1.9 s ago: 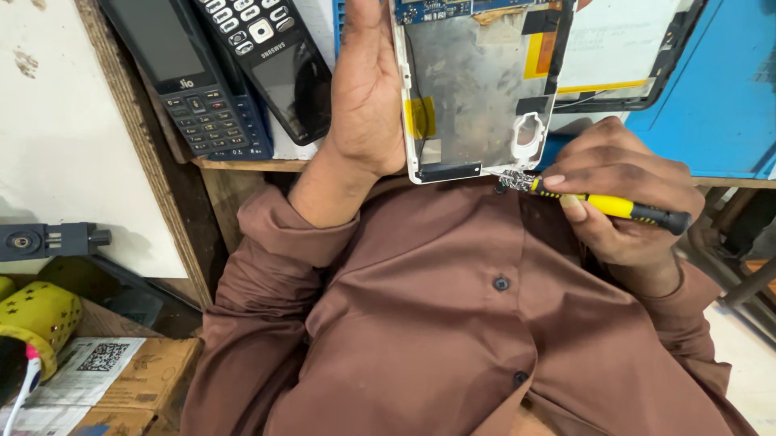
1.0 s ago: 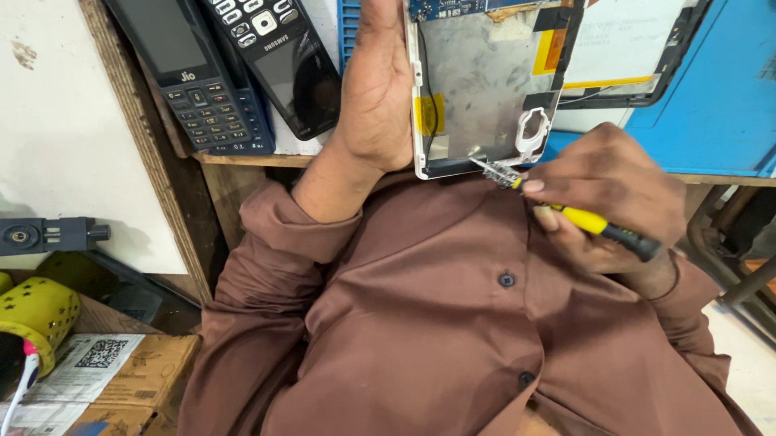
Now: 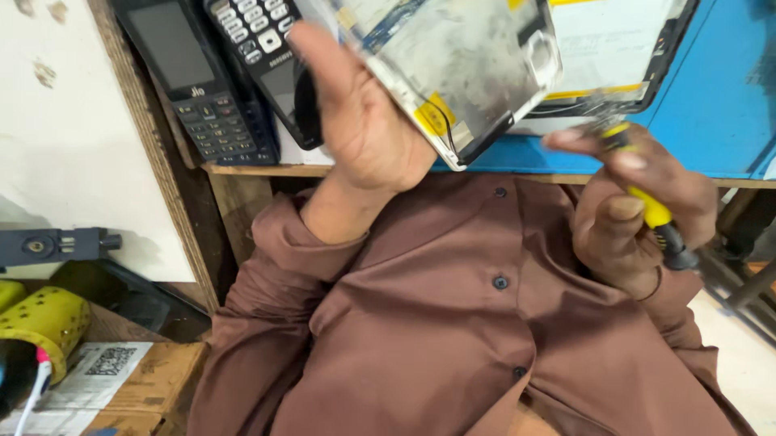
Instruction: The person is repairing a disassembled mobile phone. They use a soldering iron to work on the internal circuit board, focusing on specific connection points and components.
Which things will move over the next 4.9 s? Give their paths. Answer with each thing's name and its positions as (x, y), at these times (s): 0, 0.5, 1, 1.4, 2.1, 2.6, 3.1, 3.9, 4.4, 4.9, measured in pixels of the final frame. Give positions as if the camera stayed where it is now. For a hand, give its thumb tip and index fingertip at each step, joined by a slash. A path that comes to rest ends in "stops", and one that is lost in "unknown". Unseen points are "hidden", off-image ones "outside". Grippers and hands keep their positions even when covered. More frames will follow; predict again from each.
white tablet frame with blue circuit board: (436, 42) (456, 37) (509, 56) (474, 70) (463, 90) (421, 88) (410, 73) (402, 75) (412, 75) (411, 75)
yellow and black screwdriver: (643, 194) (641, 121) (730, 83) (701, 89) (686, 89) (722, 116) (708, 147) (718, 121) (700, 129) (684, 134)
left hand: (302, 54)/(410, 10) (427, 161)/(429, 46) (501, 182)/(500, 130) (474, 195)/(485, 172) (469, 185)/(472, 138) (457, 165)/(495, 158) (457, 155)/(488, 137) (448, 157)/(480, 136) (453, 155)/(487, 136) (457, 157)/(487, 138)
right hand: (596, 186)/(610, 154) (575, 143)/(616, 126) (660, 94)/(689, 70) (647, 105)/(655, 77) (636, 105)/(642, 81) (709, 138)/(669, 128) (727, 177)/(676, 145) (689, 110)/(682, 109) (653, 107)/(691, 121) (625, 124)/outside

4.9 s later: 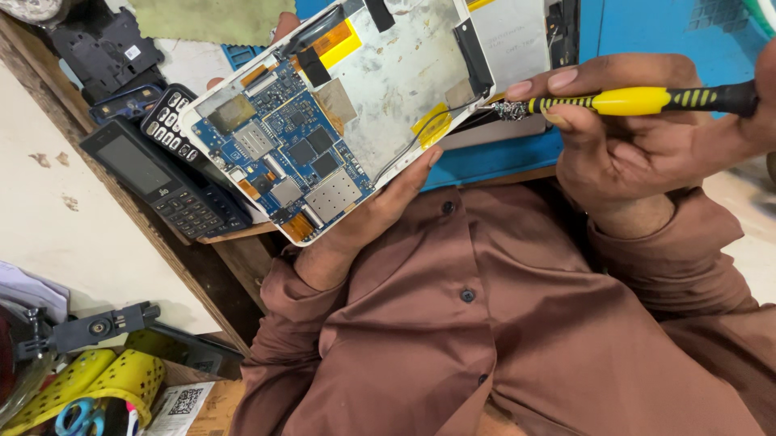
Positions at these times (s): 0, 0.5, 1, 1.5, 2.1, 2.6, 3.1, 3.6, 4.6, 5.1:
white tablet frame with blue circuit board: (341, 108) (344, 103) (345, 100) (340, 99) (346, 90) (347, 90) (348, 88) (348, 90) (345, 78) (345, 88)
yellow and black screwdriver: (618, 102) (628, 98) (631, 104) (618, 105) (559, 159) (573, 136) (566, 140) (568, 142) (553, 138) (524, 181)
left hand: (419, 165)/(435, 143) (433, 168)/(433, 140) (427, 164)/(436, 141) (430, 165)/(433, 135) (393, 186)/(369, 121) (394, 176)/(396, 126) (391, 173)/(399, 131) (395, 177)/(398, 125) (388, 196)/(337, 114) (245, 159)/(265, 94)
right hand: (565, 95)/(758, 60) (569, 96)/outside (575, 96)/outside (561, 100)/(750, 81) (522, 147)/(614, 187) (548, 135)/(522, 111) (519, 130)/(493, 112) (540, 144)/(670, 167) (562, 129)/(658, 129) (513, 172)/(568, 189)

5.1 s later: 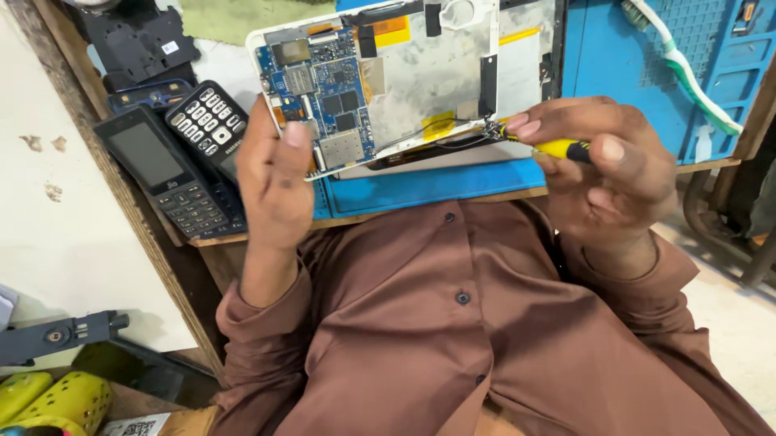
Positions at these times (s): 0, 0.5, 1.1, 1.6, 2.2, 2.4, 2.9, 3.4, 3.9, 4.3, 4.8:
white tablet frame with blue circuit board: (381, 82) (377, 78) (371, 79) (365, 84) (356, 67) (357, 69) (363, 78) (370, 73) (376, 73) (368, 71) (371, 70)
yellow and black screwdriver: (548, 145) (542, 142) (542, 133) (533, 137) (530, 105) (524, 109) (536, 123) (550, 114) (560, 107) (549, 103) (542, 112)
left hand: (284, 126)/(302, 81) (291, 120)/(275, 54) (274, 146)/(274, 57) (272, 156)/(277, 61) (266, 125)/(280, 59) (265, 110)/(297, 75) (268, 123)/(298, 99) (278, 116)/(304, 99) (285, 109)/(309, 111) (281, 104)/(305, 101) (280, 112)/(307, 95)
right hand: (527, 152)/(599, 129) (513, 165)/(583, 134) (515, 162)/(596, 126) (514, 174)/(579, 131) (528, 132)/(592, 73) (519, 136)/(577, 86) (525, 146)/(583, 106) (524, 149)/(585, 111) (523, 141)/(588, 105) stops

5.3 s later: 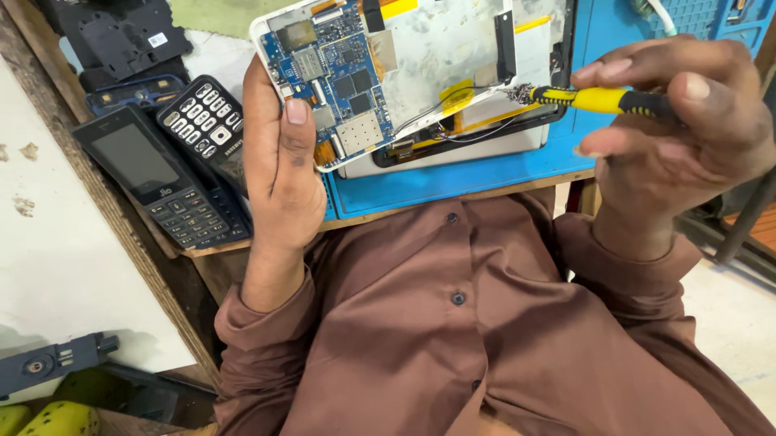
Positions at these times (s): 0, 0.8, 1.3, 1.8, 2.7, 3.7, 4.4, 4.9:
white tablet frame with blue circuit board: (386, 58) (392, 59) (391, 58) (391, 61) (381, 26) (396, 34) stops
yellow and black screwdriver: (590, 98) (595, 95) (599, 98) (580, 105) (571, 66) (600, 62) (604, 53) (637, 34)
left hand: (292, 109)/(287, 49) (298, 107)/(306, 56) (295, 107)/(303, 56) (299, 109)/(302, 58) (274, 68)/(287, 5) (299, 76)/(313, 27) (304, 80)/(323, 35) (303, 78)/(318, 31)
right hand: (577, 145)/(678, 87) (569, 125)/(696, 69) (569, 118)/(685, 69) (552, 140)/(663, 83) (549, 83)/(641, 21) (574, 78)/(695, 16) (589, 71)/outside (621, 44)/outside

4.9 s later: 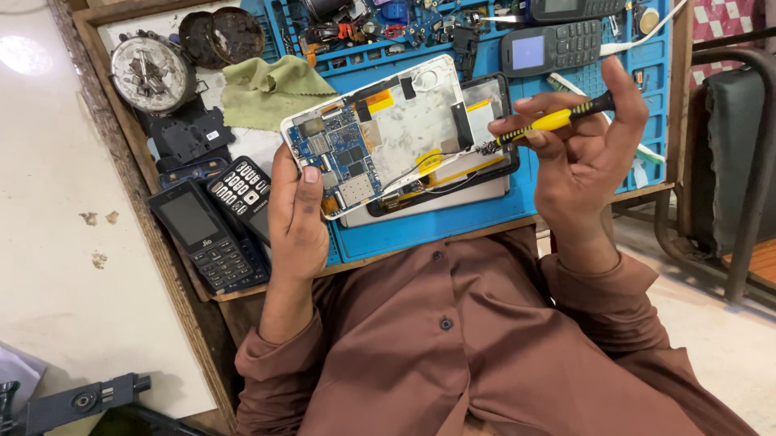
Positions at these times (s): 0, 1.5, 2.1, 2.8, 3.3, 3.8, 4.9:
white tablet frame with blue circuit board: (378, 136) (378, 138) (378, 138) (380, 138) (381, 137) (379, 139) (381, 156)
yellow and black screwdriver: (546, 124) (527, 142) (523, 146) (510, 151) (517, 141) (560, 125) (649, 123)
left hand: (308, 168)/(318, 134) (311, 172)/(319, 137) (311, 172)/(315, 132) (313, 169)/(315, 129) (313, 168)/(315, 128) (311, 168)/(314, 129) (347, 177)/(306, 151)
right hand: (536, 131)/(606, 72) (518, 145)/(583, 93) (514, 152)/(576, 103) (498, 162)/(545, 119) (508, 153)/(554, 100) (553, 139)/(626, 74) (638, 133)/(731, 93)

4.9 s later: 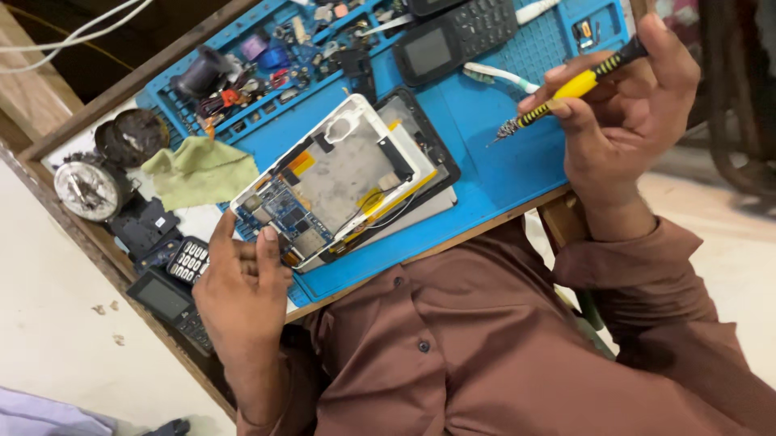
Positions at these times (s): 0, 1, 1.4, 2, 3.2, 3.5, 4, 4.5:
yellow and black screwdriver: (567, 93) (595, 76) (599, 67) (583, 63) (408, 174) (482, 118) (483, 115) (485, 122)
left hand: (270, 231)/(233, 214) (504, 144)/(495, 127) (496, 142)/(493, 139) (443, 181)/(434, 157) (313, 264)/(207, 186) (312, 265)/(212, 185) (315, 262)/(214, 184) (316, 259)/(221, 179)
right hand: (561, 106)/(652, 37) (568, 89)/(663, 22) (573, 79)/(676, 8) (566, 81)/(657, 20) (411, 185)/(463, 136) (472, 126)/(547, 84) (478, 115)/(555, 73) (482, 124)/(562, 81)

